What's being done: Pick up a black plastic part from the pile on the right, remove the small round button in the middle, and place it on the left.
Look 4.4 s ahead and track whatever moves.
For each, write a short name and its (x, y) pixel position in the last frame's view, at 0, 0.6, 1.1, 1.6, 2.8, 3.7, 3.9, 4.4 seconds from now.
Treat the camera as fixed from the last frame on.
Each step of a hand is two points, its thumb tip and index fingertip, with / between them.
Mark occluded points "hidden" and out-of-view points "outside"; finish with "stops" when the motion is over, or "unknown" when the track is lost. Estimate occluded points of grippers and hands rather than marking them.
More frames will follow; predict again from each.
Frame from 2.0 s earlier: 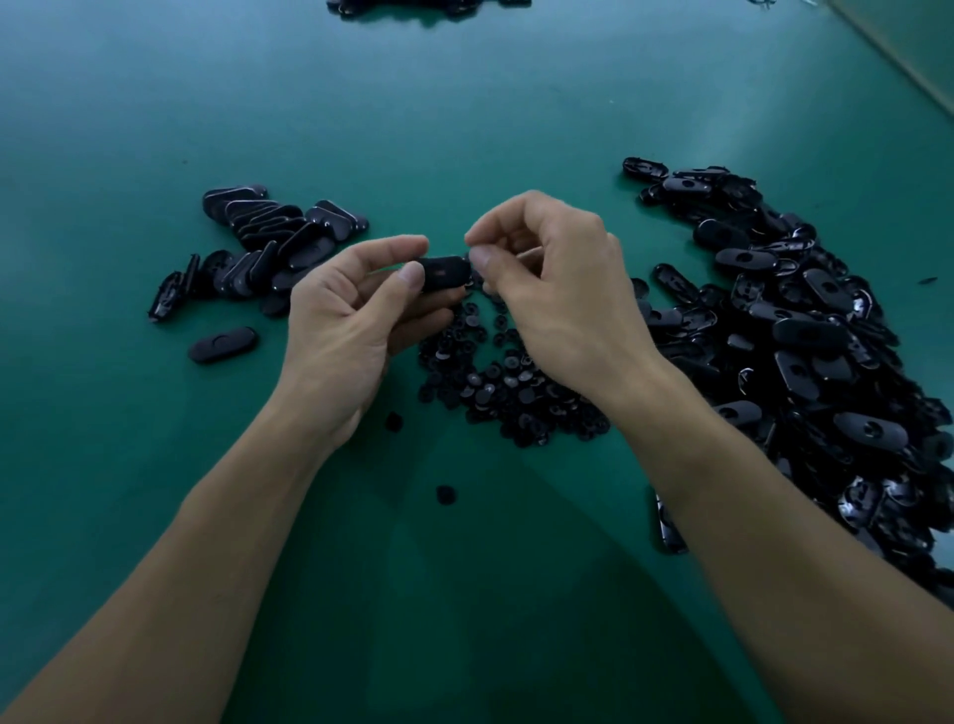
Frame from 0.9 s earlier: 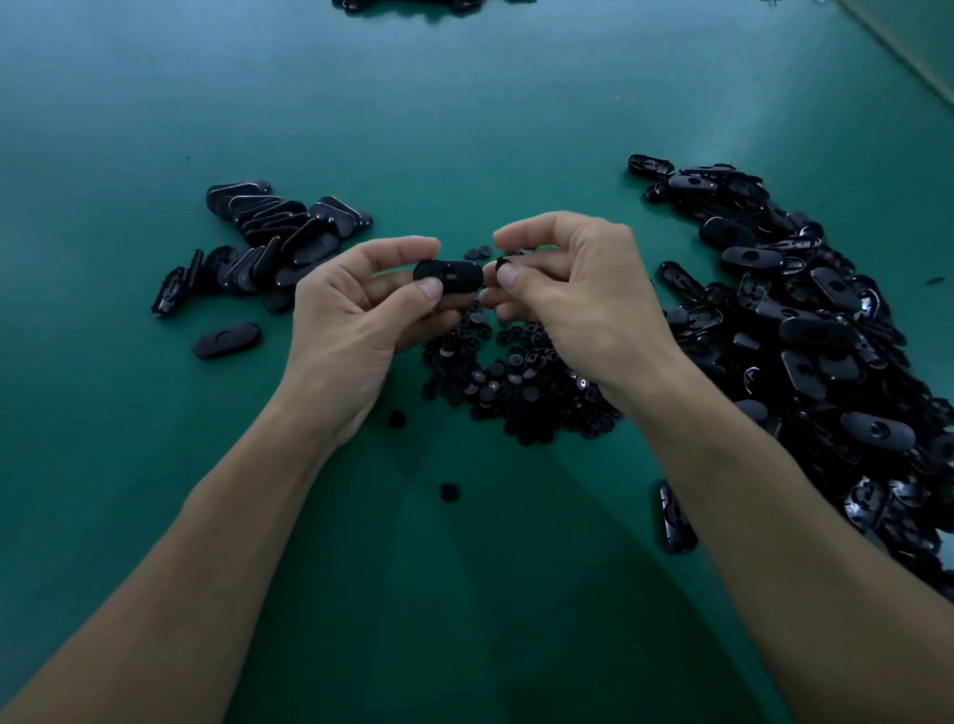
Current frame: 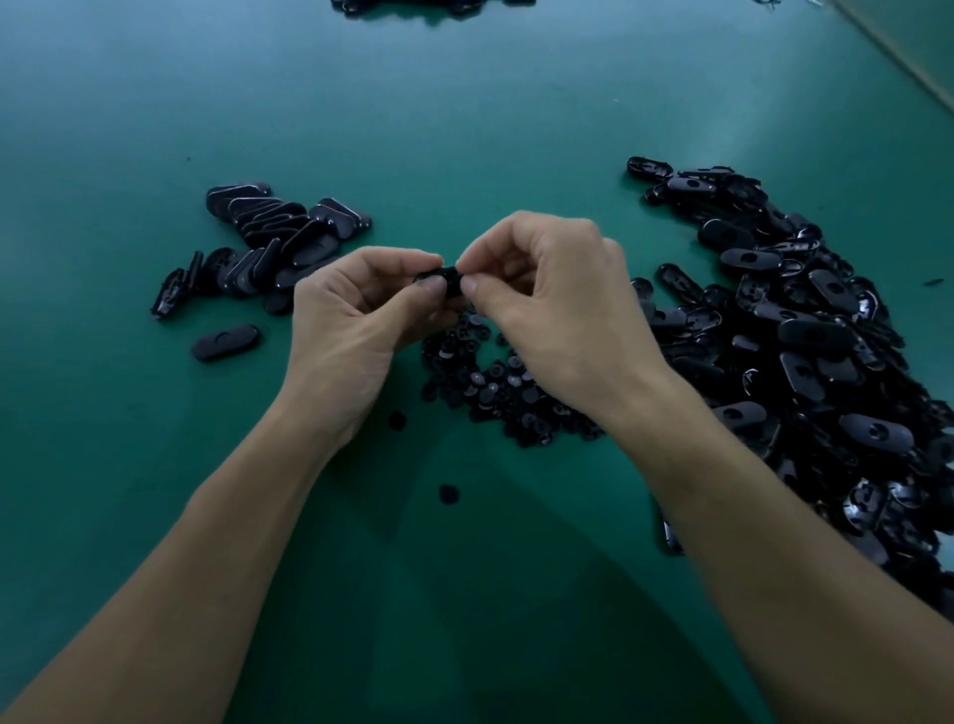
black oval plastic part: (443, 282) (440, 288) (433, 287) (429, 283) (463, 292) (453, 288) (453, 294) (335, 276)
left hand: (440, 284)/(441, 267) (454, 305)/(453, 275) (446, 302)/(447, 274) (439, 289)/(447, 271) (455, 298)/(451, 280) (451, 300)/(441, 276) (455, 303)/(442, 283) (358, 242)/(345, 222)
right hand: (471, 275)/(460, 271) (471, 276)/(449, 277) (455, 275)/(429, 264) (454, 276)/(425, 269) (469, 298)/(472, 301) (464, 295)/(460, 291) (466, 299)/(460, 295) (614, 316)/(615, 278)

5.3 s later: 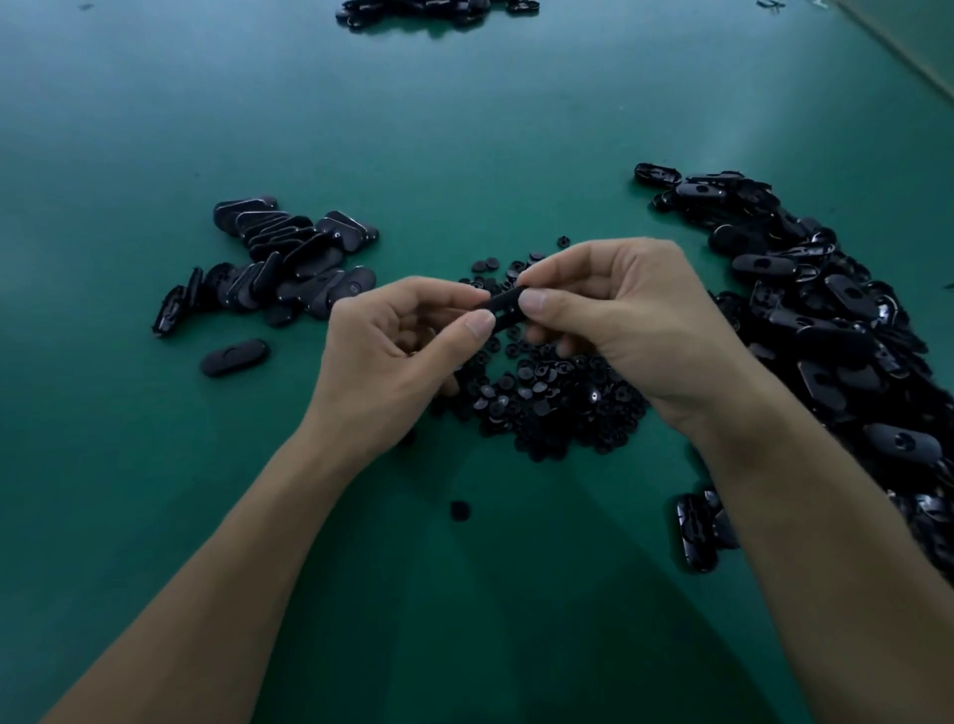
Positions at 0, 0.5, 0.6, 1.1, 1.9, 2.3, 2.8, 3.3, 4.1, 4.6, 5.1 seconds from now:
black oval plastic part: (504, 306) (490, 320) (468, 309) (452, 310) (456, 291) (456, 287) (453, 292) (447, 293) (444, 294) (433, 292) (450, 291)
left hand: (483, 314)/(486, 299) (485, 320)/(474, 316) (490, 320)/(467, 295) (455, 286)/(451, 282) (451, 293)/(437, 276) (450, 301)/(437, 285) (460, 307)/(440, 291) (463, 309)/(446, 293) (456, 310)/(439, 295) (435, 300)/(429, 286) (447, 305)/(440, 282)
right hand: (518, 301)/(521, 292) (497, 295)/(482, 284) (493, 298)/(462, 280) (500, 348)/(510, 340) (491, 277)/(483, 276) (486, 283)/(477, 277) (473, 283)/(468, 282) (464, 292)/(456, 294) (470, 288)/(456, 295) (457, 294)/(438, 280) (465, 292)/(454, 257)

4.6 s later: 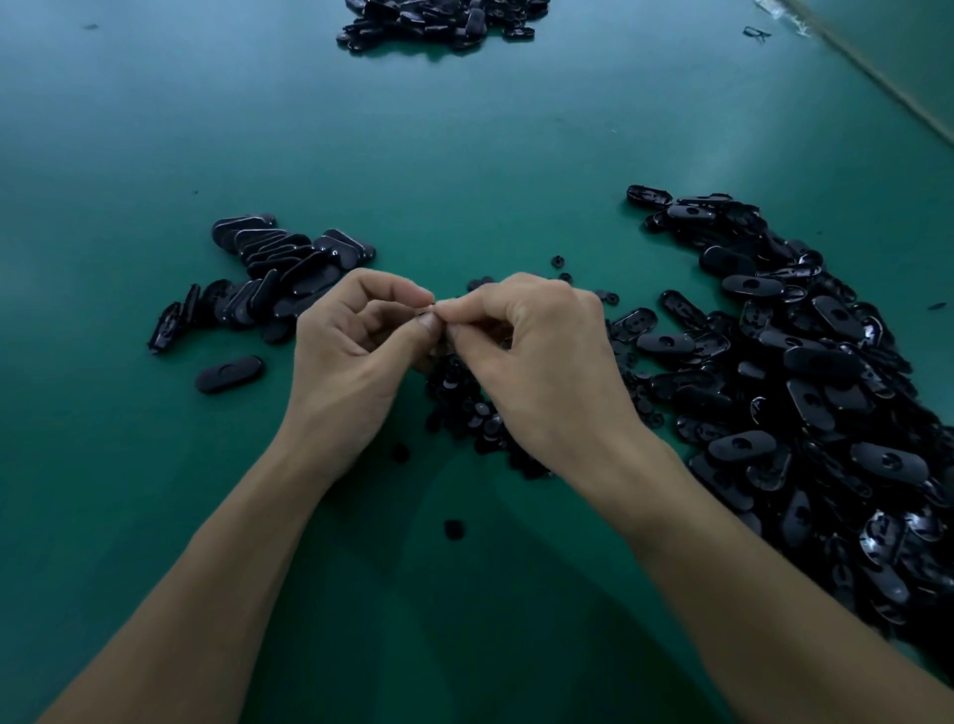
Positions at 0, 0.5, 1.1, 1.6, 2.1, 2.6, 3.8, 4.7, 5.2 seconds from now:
black oval plastic part: (431, 313) (448, 313) (460, 326) (456, 327) (359, 288) (330, 300) (318, 295) stops
black oval plastic part: (634, 324) (634, 324) hidden hidden hidden (637, 321) (551, 270) (455, 309) (448, 307)
left hand: (432, 319)/(427, 306) (444, 323)/(437, 302) (459, 339)/(450, 314) (463, 340)/(454, 318) (366, 278)/(361, 262) (342, 288)/(326, 267) (460, 308)/(457, 321) (439, 307)/(445, 293) (431, 309)/(433, 287)
right hand: (454, 314)/(435, 300) (462, 312)/(451, 278) (470, 332)/(454, 327) (469, 333)/(454, 325) (604, 284)/(596, 249) (633, 312)/(630, 300) (539, 273)/(520, 253) (468, 302)/(466, 308) (495, 335)/(500, 306)

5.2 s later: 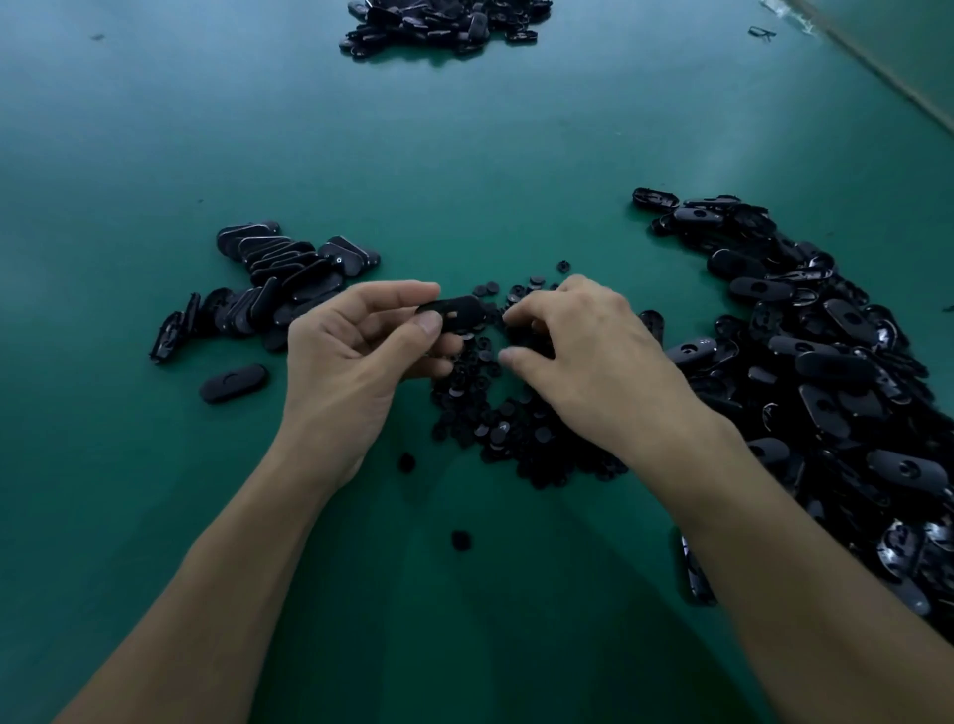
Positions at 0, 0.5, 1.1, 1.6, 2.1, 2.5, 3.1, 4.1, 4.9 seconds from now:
black oval plastic part: (452, 315) (453, 317) (441, 312) (442, 337) (440, 321) (437, 317) (440, 321) (441, 323) (437, 335)
left hand: (435, 316)/(437, 294) (440, 318)/(440, 299) (429, 314)/(430, 299) (462, 336)/(465, 326) (449, 329)/(442, 313) (449, 329)/(441, 310) (451, 336)/(441, 315) (457, 339)/(452, 313) (457, 339)/(446, 325)
right hand: (500, 342)/(504, 312) (513, 334)/(500, 327) (503, 296)/(504, 283) (443, 307)/(440, 307) (462, 302)/(438, 296) (466, 312)/(448, 313) (472, 318)/(454, 318) (473, 321)/(456, 323) (476, 330)/(439, 327)

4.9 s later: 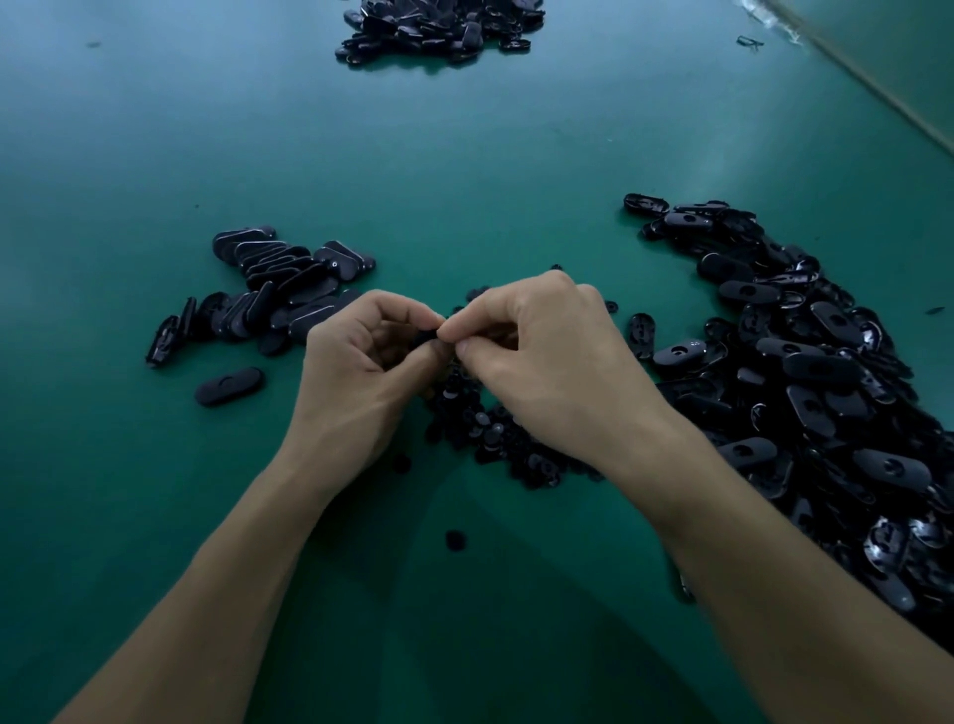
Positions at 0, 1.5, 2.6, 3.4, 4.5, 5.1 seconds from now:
black oval plastic part: (432, 337) (456, 336) (303, 313) stops
black oval plastic part: (639, 334) hidden (650, 334) (625, 278) (456, 322) (454, 325)
left hand: (452, 342)/(441, 328) (456, 346)/(448, 328) (328, 292)/(308, 275) (438, 318)/(430, 329) (462, 331)/(451, 311) (436, 318)/(448, 298)
right hand: (471, 333)/(434, 330) (472, 339)/(455, 329) (675, 322)/(641, 303) (646, 266)/(631, 268) (465, 315)/(471, 311) (498, 344)/(496, 344)

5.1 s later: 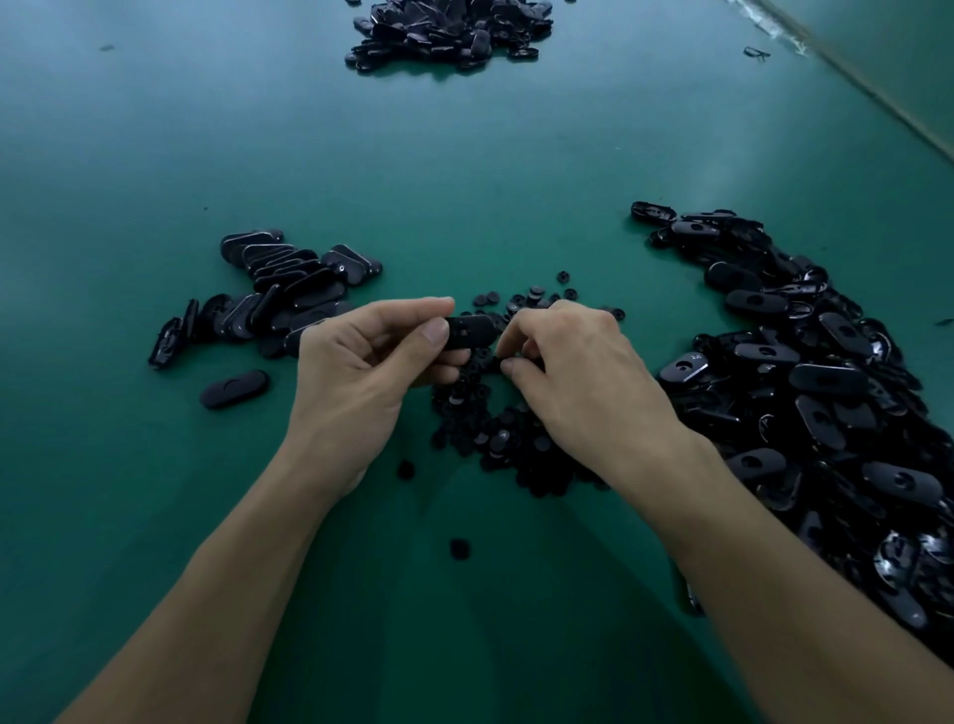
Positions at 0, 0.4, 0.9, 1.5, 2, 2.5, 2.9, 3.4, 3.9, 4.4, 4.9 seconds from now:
black oval plastic part: (465, 331) (453, 325) (450, 321) (453, 328) (450, 336) (451, 338) (454, 345) (451, 342) (465, 343) (469, 348) (383, 311)
left hand: (444, 324)/(456, 304) (440, 325)/(441, 306) (436, 325)/(436, 307) (450, 337)/(446, 320) (458, 347)/(453, 329) (460, 348)/(454, 330) (467, 359)/(460, 337) (467, 350)/(458, 334) (467, 355)/(464, 326) (469, 360)/(462, 338) (394, 300)/(390, 274)
right hand: (505, 351)/(502, 351) (500, 343)/(494, 330) (511, 307)/(508, 331) (479, 328)/(460, 332) (471, 337)/(461, 346) (477, 331)/(460, 329) (483, 336)/(459, 330) (480, 333)/(463, 328) (480, 349)/(474, 340) (481, 353)/(471, 344) (512, 348)/(488, 318)

